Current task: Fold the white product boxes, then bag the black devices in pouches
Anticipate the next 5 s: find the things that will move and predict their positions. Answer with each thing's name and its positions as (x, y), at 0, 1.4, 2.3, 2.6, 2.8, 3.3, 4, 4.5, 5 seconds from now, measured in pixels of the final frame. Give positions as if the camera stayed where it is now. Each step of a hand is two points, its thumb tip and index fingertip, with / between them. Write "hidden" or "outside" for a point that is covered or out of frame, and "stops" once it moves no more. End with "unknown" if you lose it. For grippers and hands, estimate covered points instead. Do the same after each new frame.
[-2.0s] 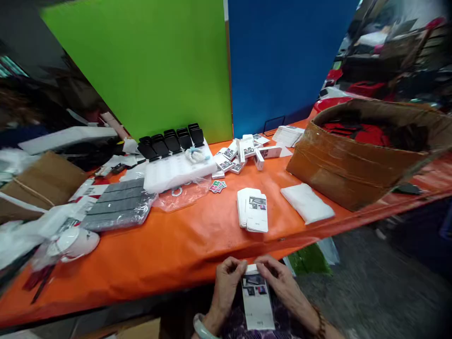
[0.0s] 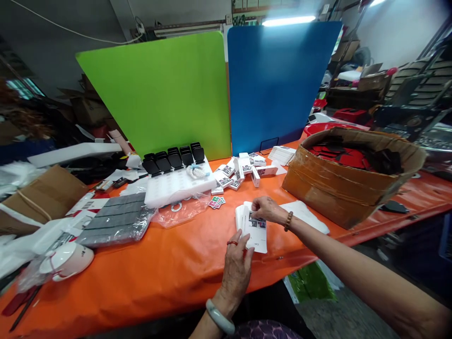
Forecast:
white product box: (258, 232) (250, 286) (264, 320) (263, 320) (263, 317) (263, 324) (247, 213) (240, 169) (240, 169)
white product box: hidden (255, 228) (255, 228) (255, 228) (255, 228) (255, 228) (254, 229) (256, 231) (257, 267)
left hand: (249, 247)/(250, 234) (244, 271)/(233, 254) (257, 285)/(252, 283) (254, 288)/(252, 288) (253, 281)/(251, 282) (259, 295)/(253, 296) (251, 248)/(253, 238) (248, 243)/(245, 225) (252, 262)/(244, 241)
right hand: (256, 214)/(256, 214) (257, 281)/(256, 254) (259, 282)/(263, 287) (261, 286)/(263, 295) (258, 280)/(262, 285) (259, 297)/(263, 300) (248, 217)/(249, 211) (254, 214)/(254, 214) (251, 246)/(258, 240)

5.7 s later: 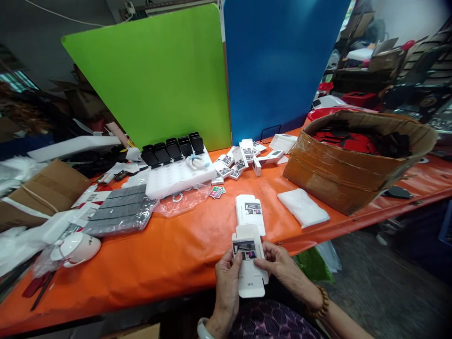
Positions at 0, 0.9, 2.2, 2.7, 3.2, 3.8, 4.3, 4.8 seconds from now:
white product box: (249, 262) (258, 296) (260, 306) (257, 157) (262, 158) stops
white product box: (253, 213) (253, 213) (253, 213) (253, 213) (251, 217) (260, 228) (252, 270) (239, 256)
left hand: (243, 251)/(246, 248) (254, 266)/(249, 267) (256, 275)/(250, 278) (243, 232)/(243, 222) (248, 234)/(248, 224) (247, 228)/(240, 209) (255, 250)/(248, 229) (239, 239)/(241, 236)
right hand: (253, 260)/(257, 259) (259, 265)/(263, 262) (256, 279)/(259, 286) (259, 179)/(263, 173) (248, 210)/(248, 200) (254, 210)/(255, 206) (245, 240)/(253, 236) (250, 261)/(254, 256)

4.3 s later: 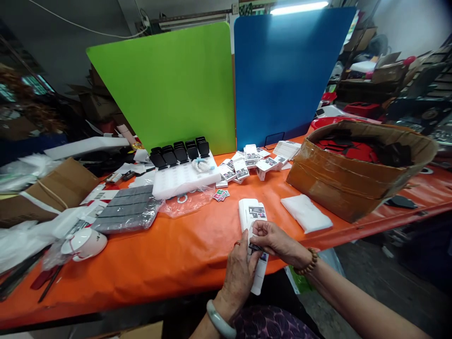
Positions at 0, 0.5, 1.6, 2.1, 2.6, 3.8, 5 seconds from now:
white product box: (258, 264) (246, 252) (260, 297) (261, 302) (261, 303) hidden hidden
white product box: (256, 213) (256, 213) (256, 213) (256, 213) (256, 213) (259, 223) (246, 253)
left hand: (258, 251)/(252, 231) (243, 240)/(245, 237) (254, 268)/(249, 269) (254, 272)/(251, 274) (253, 269)/(249, 280) (251, 241)/(255, 233) (244, 242)/(246, 241)
right hand: (248, 241)/(257, 238) (254, 261)/(257, 258) (260, 267)/(264, 267) (261, 272)/(262, 282) (259, 270)/(262, 281) (252, 213)/(252, 206) (252, 252)/(256, 242)

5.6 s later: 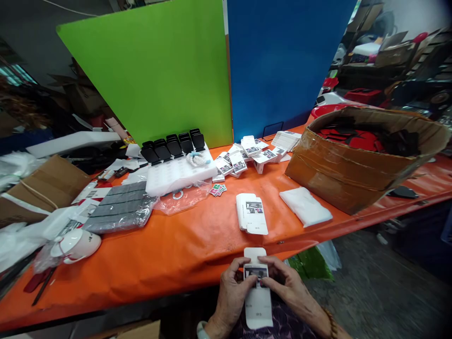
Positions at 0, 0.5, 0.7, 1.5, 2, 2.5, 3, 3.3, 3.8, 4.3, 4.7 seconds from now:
white product box: (257, 290) (257, 295) (259, 299) (258, 307) (259, 214) (283, 184) stops
white product box: (256, 216) (256, 216) (256, 216) (256, 216) (256, 217) (256, 218) (262, 232) (260, 253) (251, 259) (255, 278) (260, 300)
left hand: (256, 277)/(252, 263) (252, 264)/(246, 258) (253, 268)/(249, 270) (252, 273)/(249, 277) (241, 237)/(240, 236) (251, 235)/(254, 227) (244, 228)/(243, 214) (251, 244)/(247, 226) (244, 247)/(251, 248) (250, 266)/(239, 245) (253, 272)/(257, 280)
right hand: (262, 279)/(257, 262) (256, 265)/(257, 257) (258, 269)/(260, 276) (255, 271)/(263, 279) (269, 196)/(273, 196) (251, 210)/(250, 203) (257, 214)/(256, 211) (253, 233)/(259, 229) (252, 243)/(252, 229) (259, 269)/(258, 247) (261, 273)/(269, 283)

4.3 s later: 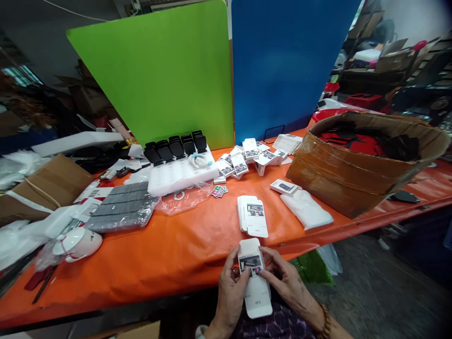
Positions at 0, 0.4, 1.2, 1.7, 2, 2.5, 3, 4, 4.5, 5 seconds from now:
white product box: (255, 280) (260, 303) (261, 303) (261, 307) (266, 291) hidden hidden hidden hidden hidden
white product box: (256, 218) (256, 218) (256, 218) (256, 218) (256, 218) (255, 219) (257, 224) (238, 256) (253, 281) (258, 299)
left hand: (250, 268)/(239, 246) (253, 273)/(258, 282) (253, 268)/(251, 269) (255, 279)/(252, 281) (249, 259)/(248, 261) (252, 241)/(253, 227) (245, 232)/(242, 215) (235, 244)/(237, 239) (250, 271)/(243, 251) (252, 266)/(250, 273)
right hand: (259, 271)/(258, 249) (261, 275)/(270, 285) (258, 268)/(262, 274) (259, 279)/(260, 281) (260, 264)/(265, 263) (251, 206)/(252, 201) (253, 210)/(252, 204) (247, 253)/(249, 244) (259, 277)/(256, 251) (256, 268)/(260, 264)

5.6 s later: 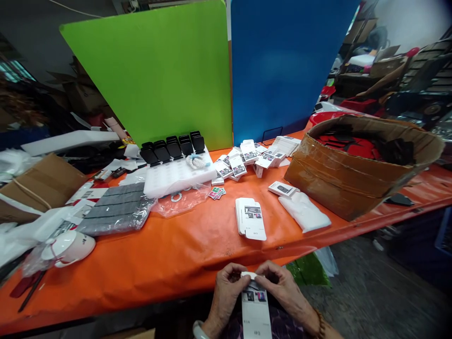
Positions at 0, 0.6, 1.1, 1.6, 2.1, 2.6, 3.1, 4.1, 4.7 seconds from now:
white product box: (256, 307) (256, 313) (258, 169) hidden hidden hidden hidden hidden hidden
white product box: (254, 219) (254, 219) (254, 219) (254, 225) (254, 247) (249, 279) (245, 270) (260, 308) (259, 310)
left hand: (251, 277)/(247, 274) (252, 283)/(247, 285) (234, 240)/(233, 238) (249, 245)/(252, 235) (239, 237)/(242, 223) (247, 257)/(250, 248) (241, 256)/(236, 247) (254, 275)/(251, 277) (254, 273)/(251, 276)
right hand: (255, 276)/(258, 281) (256, 284)/(258, 291) (273, 179)/(278, 171) (248, 216)/(249, 207) (253, 227)/(254, 227) (242, 253)/(244, 254) (249, 274)/(249, 265) (258, 275)/(262, 281) (257, 271)/(263, 278)

